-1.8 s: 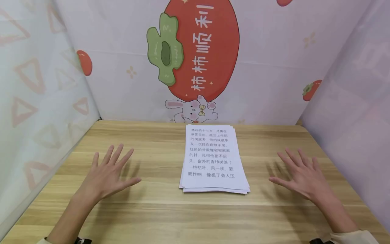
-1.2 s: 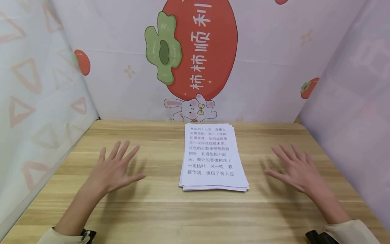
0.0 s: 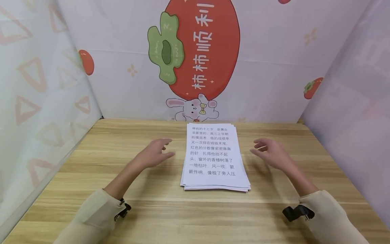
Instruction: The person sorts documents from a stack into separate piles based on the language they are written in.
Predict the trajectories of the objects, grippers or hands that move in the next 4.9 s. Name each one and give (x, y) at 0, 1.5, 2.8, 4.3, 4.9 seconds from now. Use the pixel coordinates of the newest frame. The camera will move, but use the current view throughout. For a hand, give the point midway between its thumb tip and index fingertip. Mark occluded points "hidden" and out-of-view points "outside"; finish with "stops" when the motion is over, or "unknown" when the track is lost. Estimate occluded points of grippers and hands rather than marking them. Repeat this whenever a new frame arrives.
white sheet with Chinese text: (214, 152) (209, 152) (207, 153) (211, 146) (207, 147)
left hand: (172, 147) (180, 148) (180, 148) (182, 147) (180, 144)
right hand: (253, 147) (235, 150) (234, 149) (236, 147) (234, 144)

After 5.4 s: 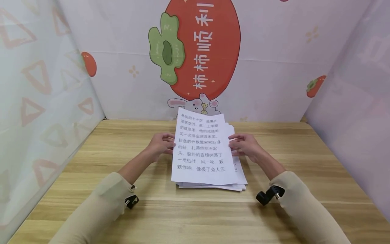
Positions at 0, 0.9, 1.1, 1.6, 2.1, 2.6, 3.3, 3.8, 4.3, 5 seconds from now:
white sheet with Chinese text: (202, 145) (177, 138) (171, 138) (161, 138) (152, 140) (146, 143) (145, 149) stops
left hand: (176, 142) (148, 134) (143, 133) (132, 132) (123, 134) (118, 136) (118, 143) (118, 145) (127, 140) (156, 140)
right hand: (230, 142) (205, 137) (198, 137) (188, 138) (181, 139) (176, 142) (173, 142) (171, 142) (173, 143) (199, 143)

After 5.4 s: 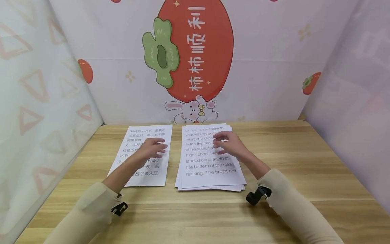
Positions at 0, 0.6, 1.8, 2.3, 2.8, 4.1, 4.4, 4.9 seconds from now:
left hand: (165, 144) (173, 149) (179, 148) (180, 146) (180, 145) (181, 147) stops
right hand: (214, 140) (234, 143) stops

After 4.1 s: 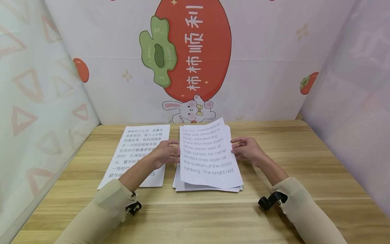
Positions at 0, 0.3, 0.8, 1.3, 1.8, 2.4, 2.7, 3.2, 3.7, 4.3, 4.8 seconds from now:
white sheet with English text: (207, 152) (207, 153) (208, 151) (211, 150) (216, 150) (227, 150) (233, 149) (241, 153) (248, 152) (259, 154) (266, 152)
left hand: (179, 148) (180, 148) (181, 147) (184, 146) (189, 147) (200, 146) (206, 146) (215, 148) (221, 148) (230, 149) (241, 153)
right hand: (232, 146) (232, 147) (233, 145) (235, 143) (241, 145) (253, 146) (259, 145) (266, 147) (273, 146) (286, 148) (296, 146)

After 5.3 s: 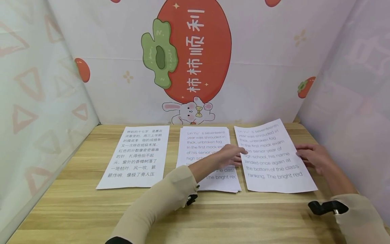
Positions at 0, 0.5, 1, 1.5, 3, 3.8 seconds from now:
left hand: (247, 153) (250, 151) (250, 150) (242, 148) (188, 144) (180, 144)
right hand: (299, 149) (303, 149) (303, 150) (295, 147) (252, 145) (241, 148)

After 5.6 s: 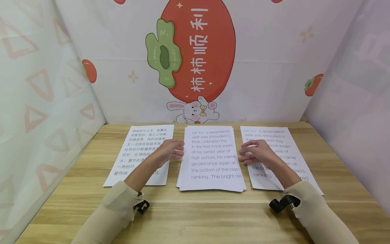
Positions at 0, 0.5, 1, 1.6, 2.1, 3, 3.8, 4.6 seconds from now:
white sheet with English text: (211, 155) (211, 155) (211, 155) (211, 155) (211, 155) (214, 154) (214, 152) (221, 149)
left hand: (184, 144) (182, 145) (182, 145) (182, 145) (181, 145) (183, 144) (186, 145) (199, 150)
right hand: (242, 149) (242, 151) (243, 152) (243, 153) (241, 154) (237, 156) (233, 149) (235, 142)

